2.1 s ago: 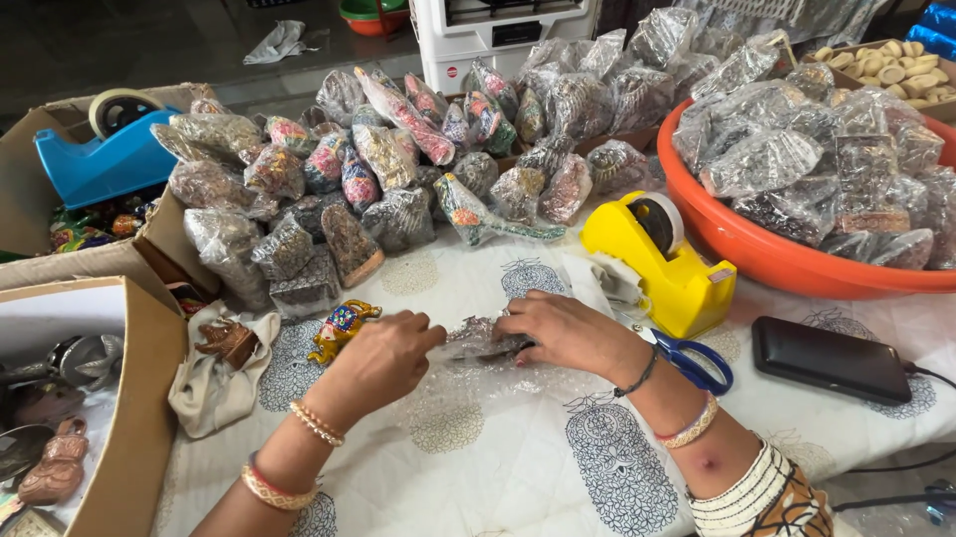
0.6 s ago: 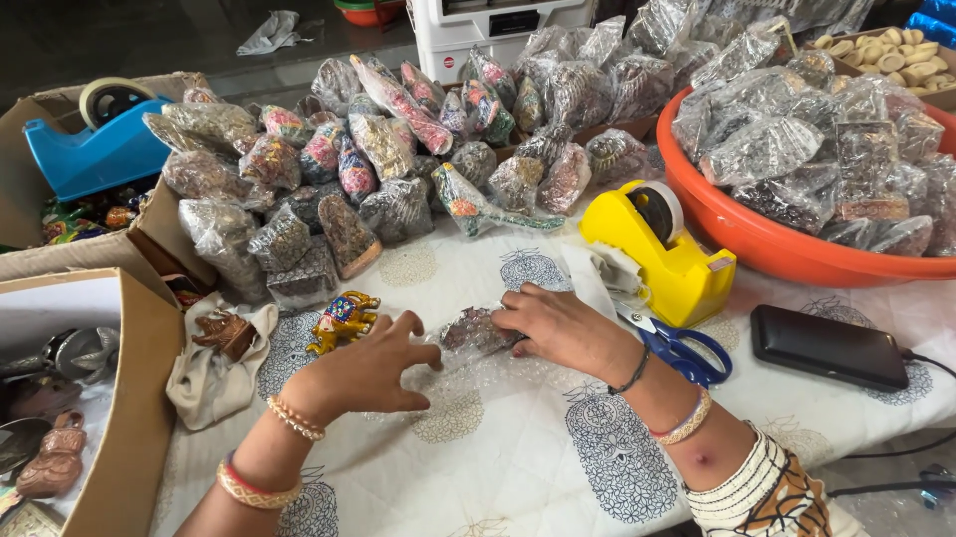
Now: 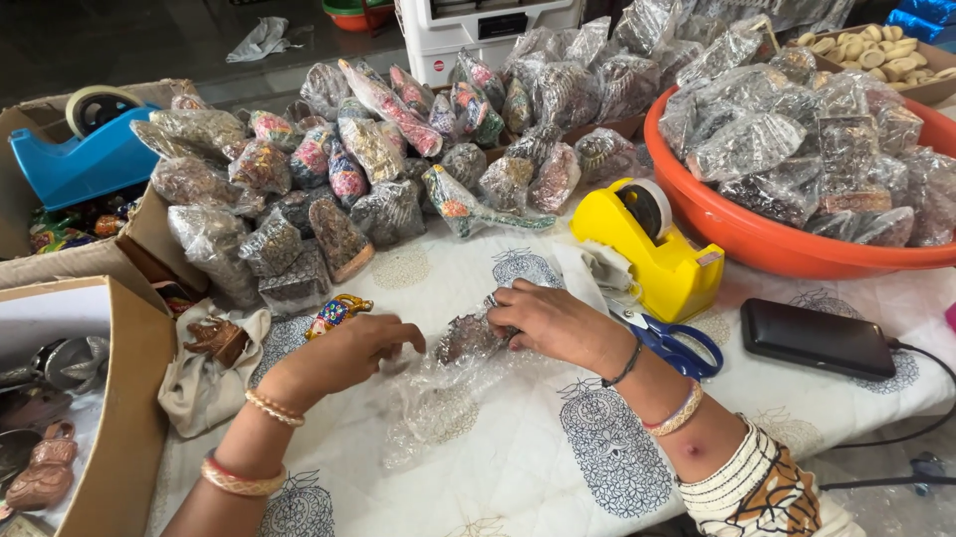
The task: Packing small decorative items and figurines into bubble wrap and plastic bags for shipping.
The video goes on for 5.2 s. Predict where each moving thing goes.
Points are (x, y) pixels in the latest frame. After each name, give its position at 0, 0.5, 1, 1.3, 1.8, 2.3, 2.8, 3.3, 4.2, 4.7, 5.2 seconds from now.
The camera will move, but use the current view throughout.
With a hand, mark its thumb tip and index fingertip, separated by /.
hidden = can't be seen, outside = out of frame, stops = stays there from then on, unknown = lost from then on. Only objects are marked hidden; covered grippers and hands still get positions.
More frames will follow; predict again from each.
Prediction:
small dark figurine in clear bubble wrap: (465, 348) (475, 341) (491, 331) (494, 331) (500, 328) (512, 313) (508, 313) stops
left hand: (388, 365)/(426, 353) (442, 367)/(455, 349) (470, 339)/(466, 327) (474, 337)/(467, 326) (493, 334)/(479, 311) (489, 327)/(481, 314) (493, 323)/(486, 301) (488, 320)/(488, 295) (483, 311)/(477, 288) (483, 313)/(483, 280) (487, 320)/(492, 278)
right hand: (514, 354)/(508, 334) (515, 351)/(508, 330) (518, 341)/(504, 322) (490, 330)/(496, 309) (507, 338)/(513, 309) (517, 314)/(509, 267) (512, 304)/(520, 284) (514, 305)/(505, 277) (530, 287)/(525, 267) (527, 308)/(504, 303) (515, 306)/(500, 277)

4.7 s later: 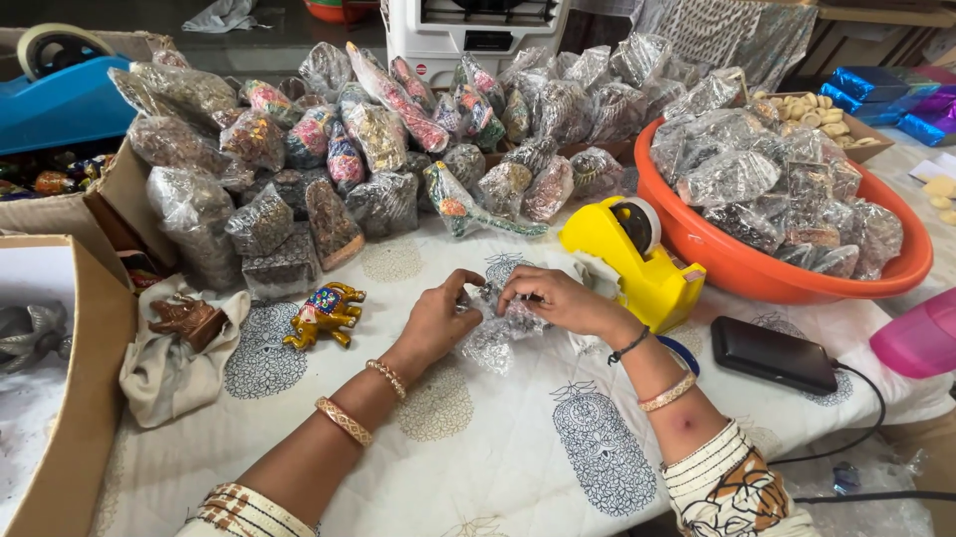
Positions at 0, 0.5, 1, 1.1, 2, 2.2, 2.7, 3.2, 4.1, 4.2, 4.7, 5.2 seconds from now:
left hand: (477, 316)/(478, 284) (484, 322)/(491, 281) (483, 323)/(498, 279) (483, 323)/(502, 285) (482, 323)/(499, 300) (481, 321)/(497, 302) (472, 311)/(474, 278) (472, 309)/(471, 281) (485, 318)/(478, 275) (484, 317)/(477, 275) (482, 313)/(475, 268) (480, 318)/(475, 284)
right hand: (521, 314)/(501, 307) (509, 311)/(495, 282) (508, 309)/(494, 278) (507, 310)/(495, 277) (514, 319)/(494, 273) (518, 326)/(500, 283) (499, 335)/(497, 317) (495, 344)/(487, 320) (509, 335)/(502, 281) (506, 333)/(497, 283) (497, 311)/(493, 270) (500, 316)/(498, 276)

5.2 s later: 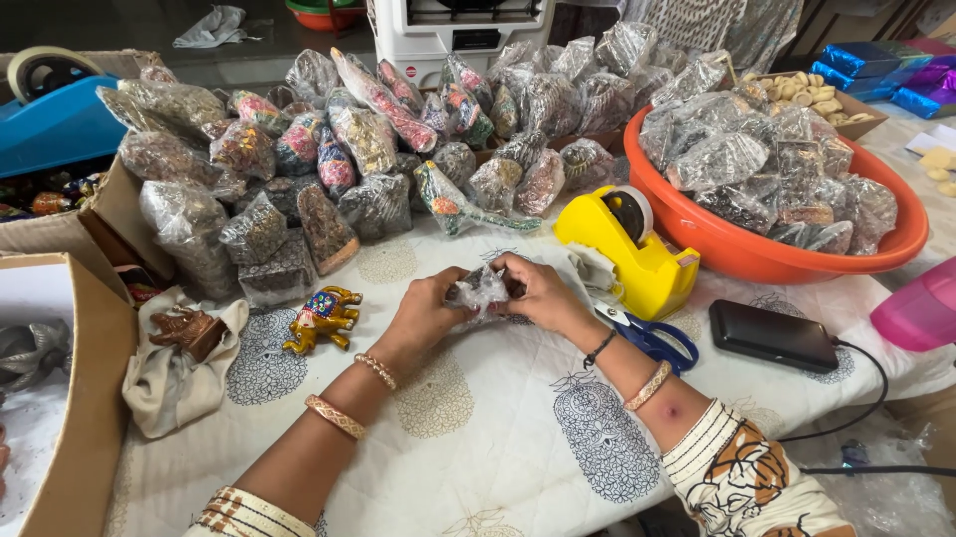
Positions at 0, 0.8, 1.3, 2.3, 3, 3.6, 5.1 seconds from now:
right hand: (494, 310)/(490, 270) (495, 307)/(491, 265) (500, 303)/(491, 267) (491, 296)/(486, 266) (487, 314)/(475, 256) (490, 304)/(479, 260) (495, 298)/(484, 264)

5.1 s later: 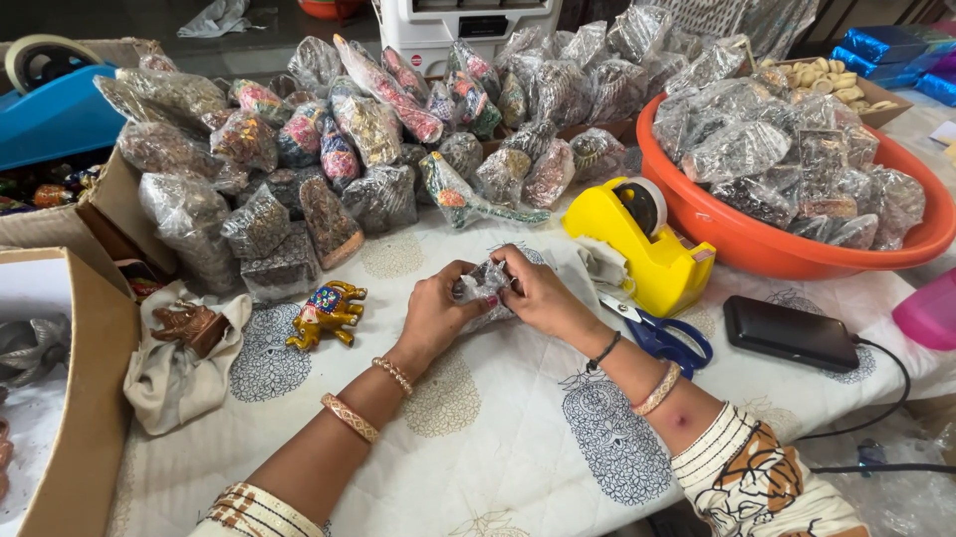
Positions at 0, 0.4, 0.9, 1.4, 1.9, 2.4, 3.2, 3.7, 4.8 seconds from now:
left hand: (492, 304)/(475, 273) (489, 302)/(474, 274) (491, 299)/(475, 272) (487, 297)/(476, 274) (475, 319)/(465, 272) (475, 320)/(457, 297) (471, 302)/(462, 292) (469, 302)/(455, 285) (467, 294)/(464, 286)
right hand: (503, 293)/(493, 259) (503, 291)/(493, 256) (505, 292)/(494, 255) (491, 307)/(479, 264) (489, 308)/(482, 277) (483, 293)/(479, 275) stops

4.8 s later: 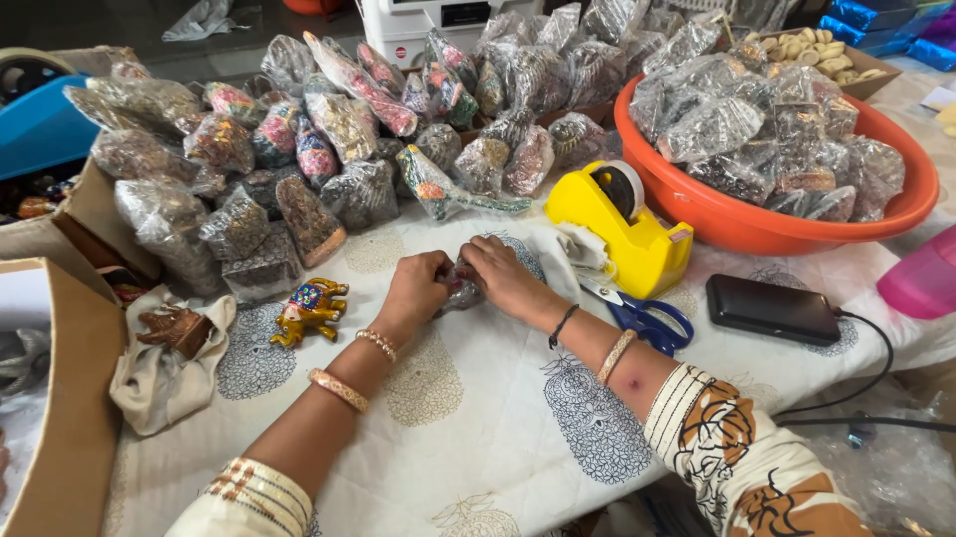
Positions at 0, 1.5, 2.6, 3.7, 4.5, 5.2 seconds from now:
small dark figurine in clear bubble wrap: (462, 283) (469, 282) (471, 268) stops
left hand: (451, 281)/(448, 273) (463, 285)/(452, 276) (454, 289)/(450, 267) (472, 286)/(462, 268) (466, 287)/(454, 271) (465, 288)/(452, 275)
right hand: (471, 278)/(466, 262) (468, 264)/(469, 257) (471, 277)/(466, 231) (474, 279)/(467, 248) (467, 267)/(474, 253) (468, 264)/(477, 248)

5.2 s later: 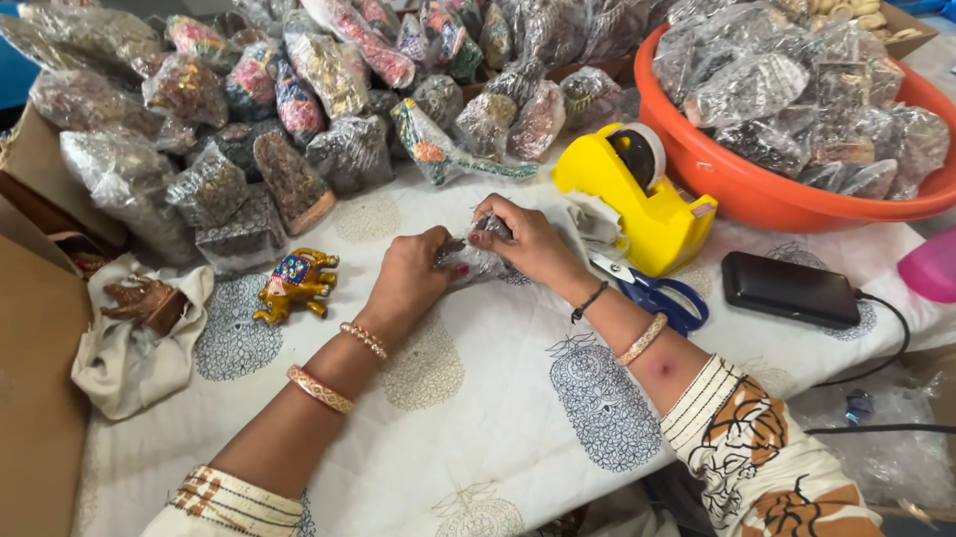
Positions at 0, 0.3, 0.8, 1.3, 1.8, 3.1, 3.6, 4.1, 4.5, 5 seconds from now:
left hand: (465, 266)/(451, 251) (463, 268)/(451, 252) (483, 271)/(461, 247) (472, 264)/(458, 247) (472, 265)/(458, 244) (471, 265)/(457, 247) (467, 270)/(457, 251) (462, 283)/(450, 245) (455, 272)/(443, 250) (461, 271)/(450, 243)
right hand: (469, 241)/(479, 223) (469, 240)/(479, 221) (470, 241)/(479, 221) (485, 267)/(475, 219) (487, 271)/(481, 216) (476, 271)/(481, 220) (471, 258)/(481, 231) stops

